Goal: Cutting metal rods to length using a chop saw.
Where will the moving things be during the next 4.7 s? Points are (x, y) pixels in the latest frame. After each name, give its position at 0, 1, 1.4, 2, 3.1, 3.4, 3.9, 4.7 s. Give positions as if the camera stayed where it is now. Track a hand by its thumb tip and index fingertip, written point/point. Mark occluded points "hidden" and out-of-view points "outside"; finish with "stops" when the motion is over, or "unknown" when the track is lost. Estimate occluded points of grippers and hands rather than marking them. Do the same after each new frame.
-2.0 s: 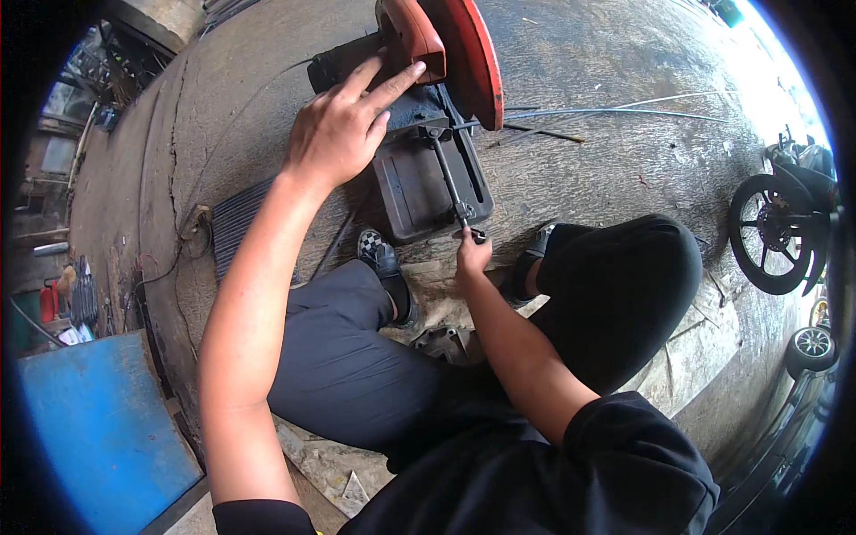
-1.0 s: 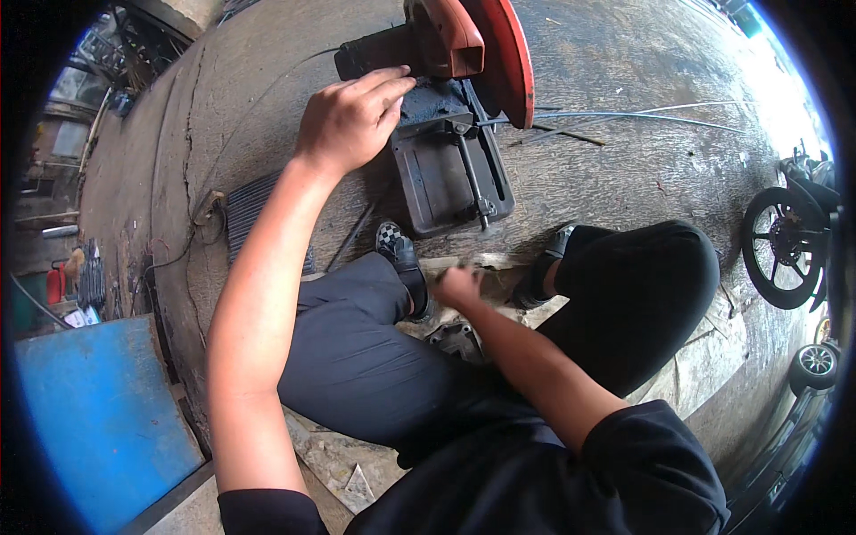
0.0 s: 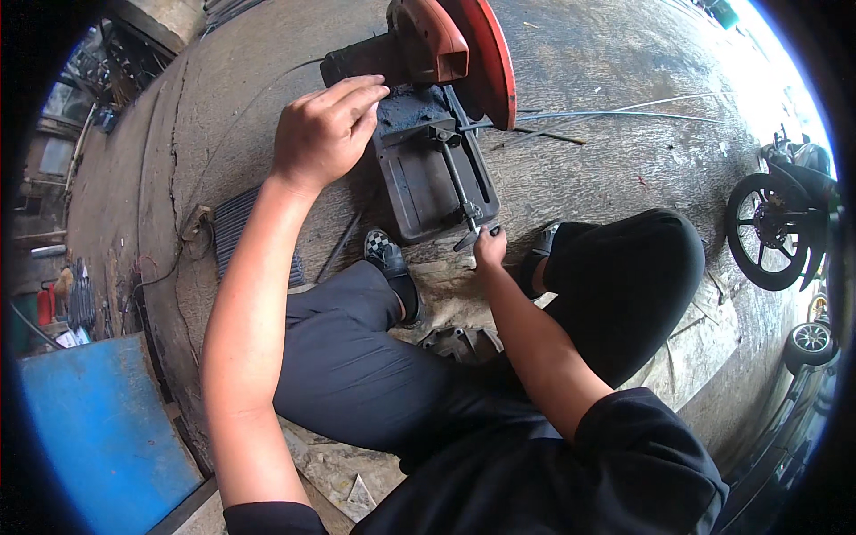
red chop saw head with handle and blade guard: (437, 48) (458, 17) (451, 6) (432, 15) stops
long steel rod: (568, 114) (558, 91) (540, 96) (537, 82) (482, 125) (483, 126) (483, 122) (494, 131)
short steel rod: (337, 247) (337, 247) (337, 247) (337, 247) (345, 252) (338, 231) (359, 183) (385, 166)
left hand: (372, 105)/(384, 90) (446, 4)/outside outside (352, 18)/outside (334, 253)/(335, 259) (325, 235)/(324, 240) (347, 184)/(344, 188) (377, 166)/(374, 169)
right hand: (484, 227)/(495, 232) (560, 113)/(559, 113) (528, 127)/(526, 125) (527, 126)/(521, 128) (525, 117)/(522, 123) (524, 118)/(522, 123) (509, 122)/(508, 126) (529, 124)/(529, 123)

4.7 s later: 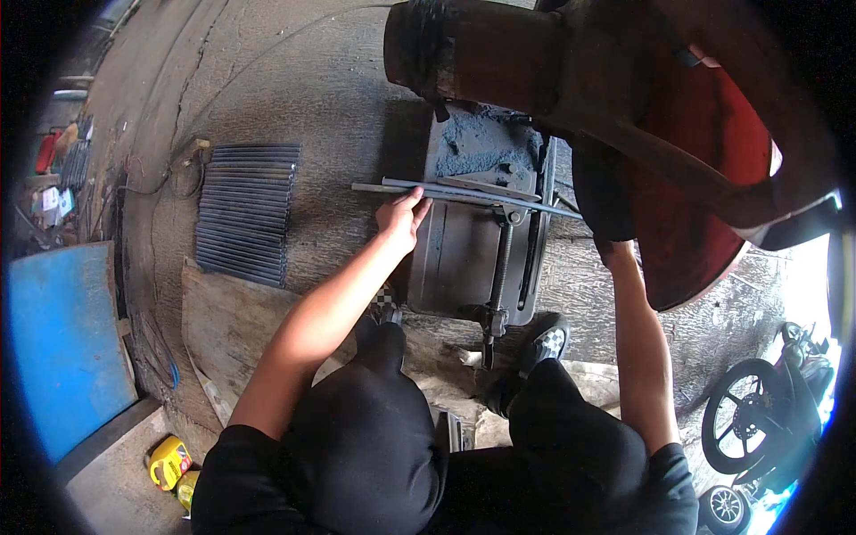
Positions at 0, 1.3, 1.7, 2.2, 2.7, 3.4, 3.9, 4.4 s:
red chop saw head with handle and blade guard: (649, 107) (649, 107) (649, 107) (649, 107) (649, 107) (649, 107) (659, 120) (575, 253)
long steel rod: (572, 214) (571, 214) (570, 214) (569, 214) (568, 214) (571, 213) (663, 289) (663, 289)
short steel rod: (428, 194) (449, 196) (448, 196) (447, 195) (446, 195) (447, 196) (445, 196) hidden
right hand: (610, 216)/(610, 213) (604, 227)/(604, 213) (599, 235)/(601, 213) (595, 228)/(601, 209) (595, 226)/(601, 210) (607, 207)/(612, 191) (685, 129)/(697, 93) (620, 295)/(676, 272)

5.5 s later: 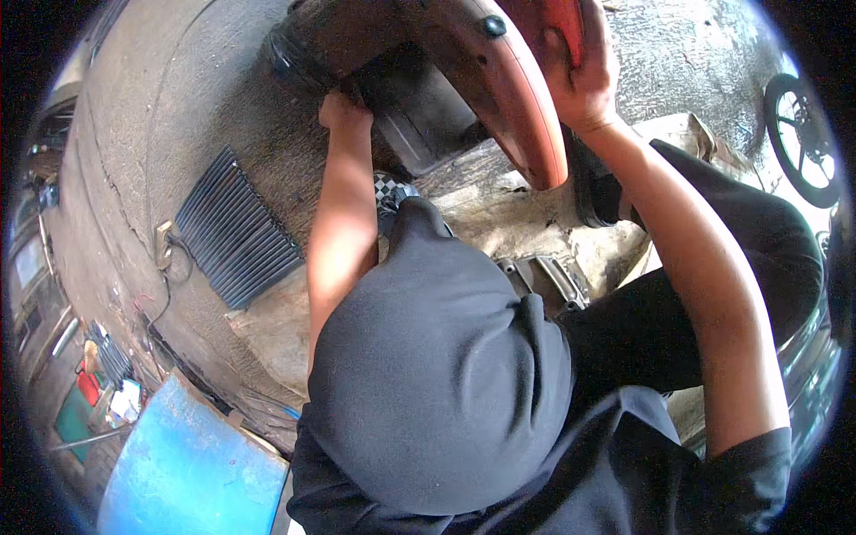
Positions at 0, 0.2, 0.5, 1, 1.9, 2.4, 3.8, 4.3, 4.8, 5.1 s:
red chop saw head with handle and blade guard: (468, 33) (467, 34) (455, 32) (431, 13) (464, 28) (443, 22) outside stops
short steel rod: hidden hidden hidden hidden hidden (325, 124) (350, 223) stops
left hand: (358, 85)/(346, 74) (352, 88)/(349, 81) (360, 80)/(345, 63) (347, 86)/(333, 71) (344, 79)/(341, 66) (301, 152)/(300, 141) (506, 54)/(441, 19) unknown
right hand: (561, 36)/outside (555, 35)/outside (548, 35)/outside (539, 14)/outside (546, 40)/outside (541, 38)/outside (499, 151)/(505, 142) (501, 147)/(514, 129) (492, 134)/(488, 138) (498, 149)/(509, 127)

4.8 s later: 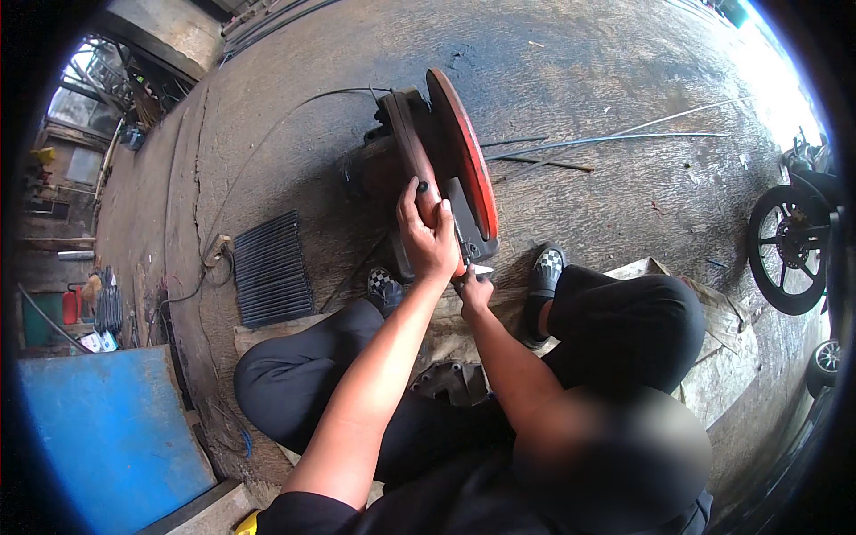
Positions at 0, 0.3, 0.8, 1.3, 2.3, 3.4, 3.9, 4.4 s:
red chop saw head with handle and blade guard: (420, 157) (419, 157) (419, 157) (418, 157) (419, 156) (404, 125) stops
right hand: (469, 265)/(468, 268) (469, 275)/(481, 261) (470, 271)/(478, 266) (472, 259)/(471, 264) (454, 248)/(502, 253) (478, 257)/(485, 260) (485, 255)/(469, 265) (521, 242)/(528, 249)

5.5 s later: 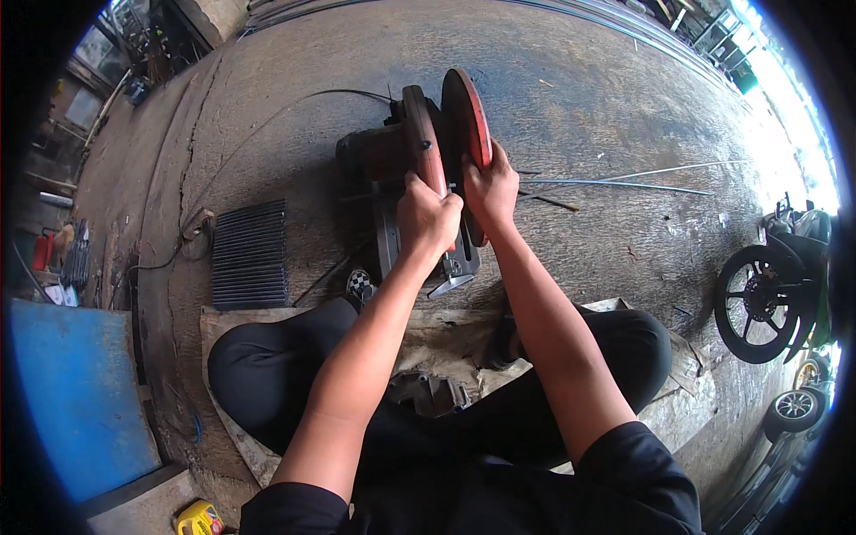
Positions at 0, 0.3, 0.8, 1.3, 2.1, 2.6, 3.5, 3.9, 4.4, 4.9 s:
red chop saw head with handle and blade guard: (428, 144) (427, 154) (431, 164) (430, 169) (431, 175) stops
left hand: (451, 197)/(430, 187) (451, 219)/(422, 189) (452, 231)/(420, 199) (454, 237)/(427, 211) (455, 243)/(428, 215) (453, 249)/(425, 220) (453, 250)/(423, 223) stops
right hand: (469, 161)/(484, 140) (471, 173)/(488, 154) (472, 188)/(491, 166) (471, 193)/(490, 172) (470, 197)/(493, 178) (470, 203)/(492, 183) (469, 208)/(492, 188) stops

